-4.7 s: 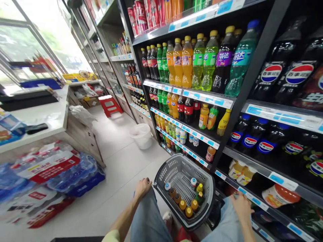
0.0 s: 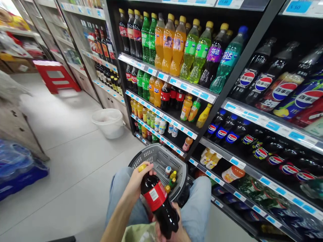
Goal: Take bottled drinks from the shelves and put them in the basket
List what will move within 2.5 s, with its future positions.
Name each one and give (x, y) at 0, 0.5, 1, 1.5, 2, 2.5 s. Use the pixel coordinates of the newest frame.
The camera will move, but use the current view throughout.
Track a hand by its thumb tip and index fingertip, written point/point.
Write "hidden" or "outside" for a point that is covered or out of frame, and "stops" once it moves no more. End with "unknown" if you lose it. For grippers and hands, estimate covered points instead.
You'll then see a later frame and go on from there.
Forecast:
cola bottle with red label and yellow cap: (157, 198) (157, 198) (152, 194) (156, 191) (158, 200) (157, 197)
left hand: (156, 164)/(150, 167) (158, 163)/(152, 166) (156, 165)/(149, 169) (159, 165)/(152, 168) (155, 169)/(151, 172) (154, 171)/(147, 179)
right hand: (172, 204)/(152, 224) (171, 207)/(153, 223) (151, 218)/(161, 195) (156, 219)/(167, 195) (172, 204)/(155, 215) (171, 197)/(167, 195)

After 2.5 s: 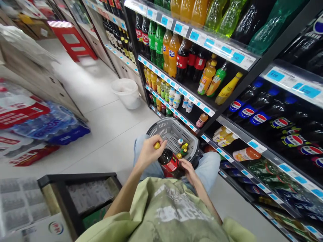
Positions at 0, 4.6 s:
cola bottle with red label and yellow cap: (169, 161) (179, 147)
right hand: (181, 163)/(178, 161) (206, 155)/(205, 157)

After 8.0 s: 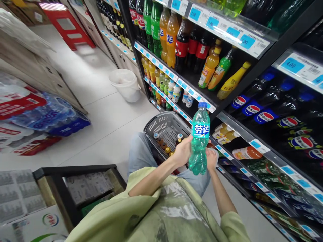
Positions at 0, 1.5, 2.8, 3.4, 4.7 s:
teal Fanta bottle with blue cap: (200, 138) (173, 135) (175, 148) (171, 146) (171, 146)
left hand: (196, 137)/(210, 137) (177, 140)/(173, 131) (175, 150)/(175, 146) (170, 154)/(172, 151) outside

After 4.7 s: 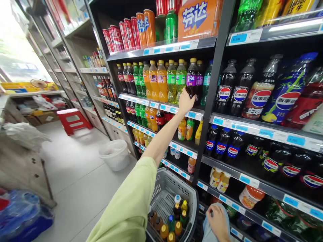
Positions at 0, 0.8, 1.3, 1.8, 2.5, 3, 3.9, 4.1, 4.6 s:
grape Fanta bottle with purple label: (191, 81) (177, 100) (191, 162) (191, 168) (192, 173) (189, 177) (191, 179) (192, 176) (188, 180)
left hand: (195, 94)/(187, 87) (190, 116)/(187, 111) (178, 179)/(199, 172) (190, 185)/(195, 176) (184, 176)/(190, 168) (173, 178)/(194, 170) (181, 177)/(193, 172) (182, 172)/(192, 169) (176, 171)/(191, 168)

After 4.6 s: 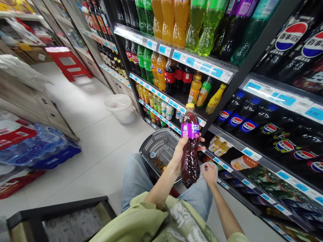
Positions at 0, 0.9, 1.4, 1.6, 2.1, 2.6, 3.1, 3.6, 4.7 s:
grape Fanta bottle with purple label: (190, 143) (191, 151) (192, 149) (193, 146) (170, 147) (168, 149) (170, 155) (170, 160) (172, 152)
left hand: (187, 135)/(200, 134) (186, 139)/(207, 141) (202, 157)/(201, 137) (202, 155)/(197, 138) (177, 149)/(173, 143) (172, 151)/(169, 146) (173, 156)/(171, 151) (172, 162)/(171, 156) (175, 150)/(174, 148)

